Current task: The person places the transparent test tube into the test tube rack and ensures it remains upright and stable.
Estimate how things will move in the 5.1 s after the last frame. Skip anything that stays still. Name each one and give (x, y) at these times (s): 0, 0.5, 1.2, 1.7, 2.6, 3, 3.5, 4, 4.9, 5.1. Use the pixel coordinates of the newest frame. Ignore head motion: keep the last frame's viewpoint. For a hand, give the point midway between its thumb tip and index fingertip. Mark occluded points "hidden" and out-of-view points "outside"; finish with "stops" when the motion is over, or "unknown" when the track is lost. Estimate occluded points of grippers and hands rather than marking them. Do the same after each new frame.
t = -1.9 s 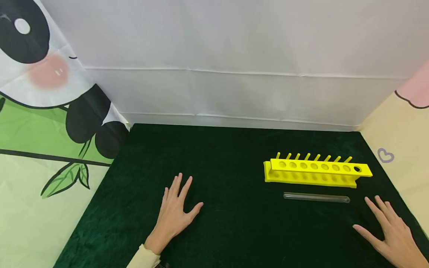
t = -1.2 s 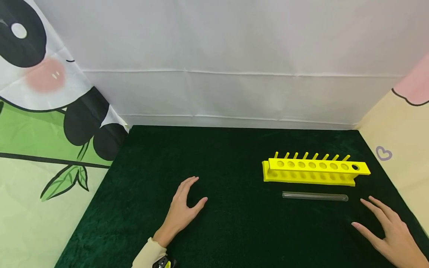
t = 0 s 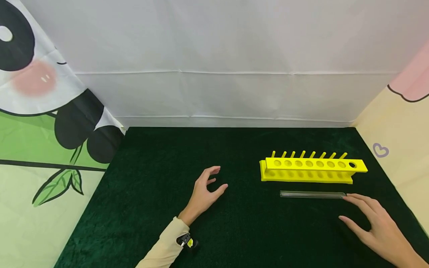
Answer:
left hand: (217, 175) (231, 172) (245, 167) (257, 169) (265, 168) (265, 168) (265, 168) (266, 164) stops
right hand: (335, 207) (327, 204) (319, 199) (314, 203) (306, 199) (305, 200) (305, 202) (307, 195) stops

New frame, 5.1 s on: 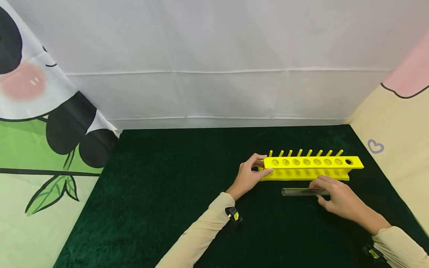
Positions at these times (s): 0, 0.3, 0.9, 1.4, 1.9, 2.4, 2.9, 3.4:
transparent test tube: (314, 192) (313, 192) (314, 175) (314, 174) (316, 183) (316, 182) (317, 178) (321, 182)
left hand: (263, 163) (262, 163) (263, 154) (264, 153) (263, 160) (263, 160) (263, 160) (262, 164)
right hand: (306, 192) (306, 193) (307, 178) (307, 177) (308, 186) (309, 185) (310, 184) (313, 186)

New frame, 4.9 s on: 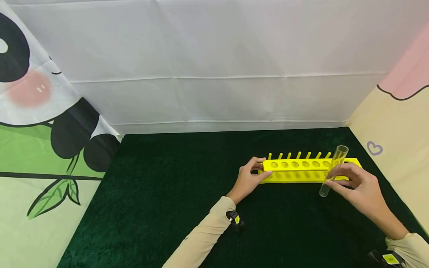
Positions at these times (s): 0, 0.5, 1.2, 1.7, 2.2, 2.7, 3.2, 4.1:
transparent test tube: (333, 172) (339, 168) (346, 165) (349, 165) (356, 167) (364, 167) (367, 165) (373, 157)
right hand: (323, 178) (329, 174) (335, 170) (338, 169) (344, 172) (350, 171) (354, 169) (358, 161)

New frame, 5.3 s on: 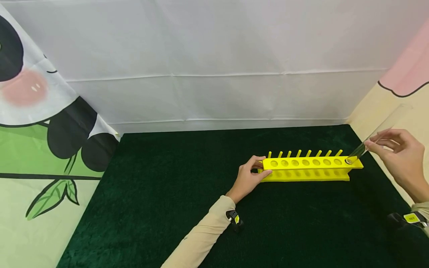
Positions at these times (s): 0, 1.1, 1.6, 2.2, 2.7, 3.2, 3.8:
transparent test tube: (377, 135) (374, 138) (371, 142) (368, 144) (366, 146) (363, 149) (380, 162)
left hand: (261, 164) (262, 164) (262, 164) (261, 165) (261, 164) (260, 165) (266, 172)
right hand: (362, 139) (359, 141) (357, 143) (356, 145) (355, 147) (353, 150) (367, 163)

